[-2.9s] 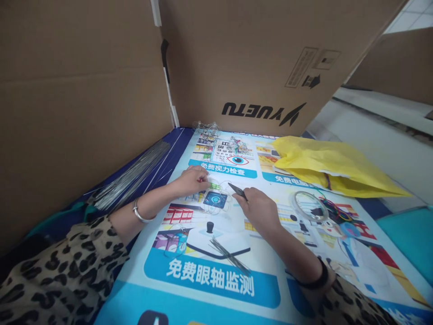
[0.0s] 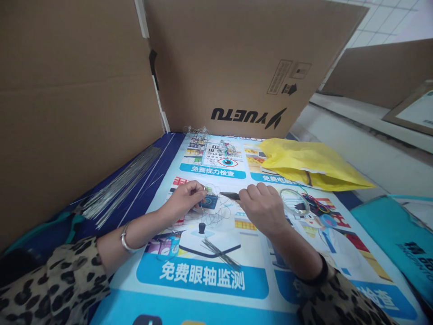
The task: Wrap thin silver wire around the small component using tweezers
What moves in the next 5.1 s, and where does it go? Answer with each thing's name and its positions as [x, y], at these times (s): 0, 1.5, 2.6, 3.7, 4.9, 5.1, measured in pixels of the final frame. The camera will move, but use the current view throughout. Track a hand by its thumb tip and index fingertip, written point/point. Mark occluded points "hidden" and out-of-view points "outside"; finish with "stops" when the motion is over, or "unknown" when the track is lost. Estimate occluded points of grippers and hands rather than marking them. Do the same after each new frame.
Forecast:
dark metal plier-like tweezers: [231, 196] [230, 197] [227, 199] [228, 199] [220, 190] [217, 188]
left hand: [209, 191]/[202, 196] [214, 203]/[208, 199] [215, 200]/[207, 197] stops
right hand: [243, 194]/[247, 199] [235, 197]/[243, 200] [229, 202]/[239, 203] [229, 203]/[240, 204] [218, 196]/[218, 192] [216, 194]/[217, 198]

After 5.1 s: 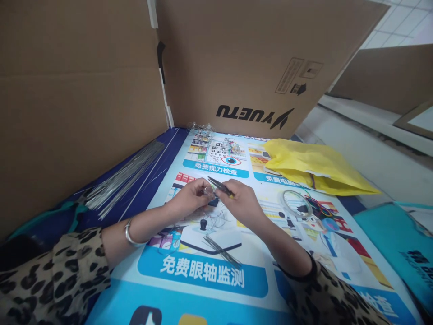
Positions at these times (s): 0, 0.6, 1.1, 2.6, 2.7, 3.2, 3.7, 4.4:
dark metal plier-like tweezers: [221, 186] [221, 192] [228, 193] [224, 197] stops
right hand: [219, 191]/[219, 195] [218, 197]/[219, 202] [234, 193]/[233, 195] [237, 194]/[236, 195] [237, 194]/[236, 195] [238, 195]/[236, 196] stops

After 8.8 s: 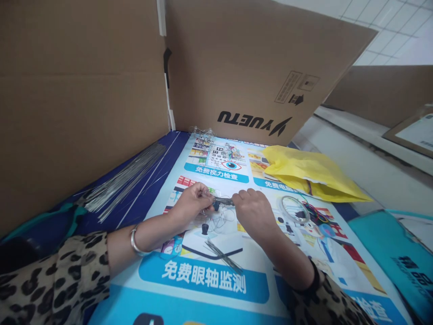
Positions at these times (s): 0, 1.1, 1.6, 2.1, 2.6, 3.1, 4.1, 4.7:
dark metal plier-like tweezers: [227, 201] [229, 199] [230, 197] [228, 197] [230, 197] [230, 204] [234, 190] [237, 188]
left hand: [218, 198]/[208, 197] [213, 193]/[205, 191] [214, 200]/[215, 189] [217, 197]/[219, 197] [215, 195]/[215, 200] [214, 196]/[215, 200] [212, 195]/[213, 198] [210, 195]/[212, 196]
right hand: [240, 202]/[237, 205] [242, 197]/[240, 200] [243, 197]/[241, 200] [241, 195]/[240, 199] [239, 200]/[240, 201] [237, 207]/[241, 209] [233, 197]/[238, 202] [220, 199]/[228, 193]

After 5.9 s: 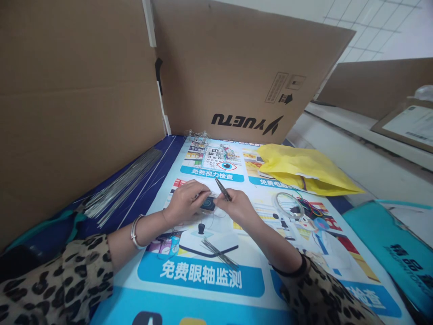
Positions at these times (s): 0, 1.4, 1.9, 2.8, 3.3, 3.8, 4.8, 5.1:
dark metal plier-like tweezers: [223, 190] [226, 197] [222, 202] stops
right hand: [216, 200]/[219, 203] [226, 202]/[230, 199] [223, 207]/[228, 204] [221, 208]/[227, 205] [222, 208]/[225, 205] [224, 210]/[226, 205] [223, 210]/[230, 206] [222, 210]/[230, 207]

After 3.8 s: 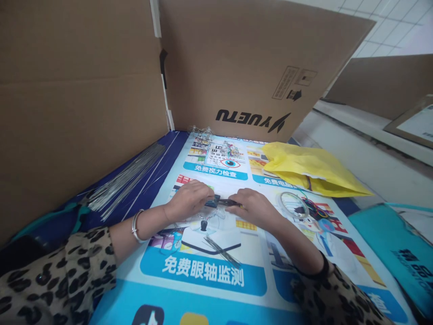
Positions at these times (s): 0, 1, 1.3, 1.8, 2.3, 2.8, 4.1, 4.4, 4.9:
dark metal plier-like tweezers: [227, 202] [225, 203] [225, 203] [225, 203] [225, 204] [233, 193] [233, 190] [231, 193] [227, 187]
left hand: [210, 196]/[212, 199] [211, 196]/[211, 199] [211, 194]/[210, 198] [210, 195]/[210, 199] [210, 196]/[210, 200] [209, 190]/[209, 193] [214, 197]/[215, 198] [214, 194]/[217, 191] [212, 192]/[215, 191]
right hand: [227, 208]/[229, 203] [226, 208]/[233, 204] [226, 208]/[233, 204] [226, 208]/[233, 206] [225, 209]/[233, 207] [228, 199]/[227, 201] [224, 204]/[223, 195] [227, 203]/[224, 201] [223, 195]/[221, 192]

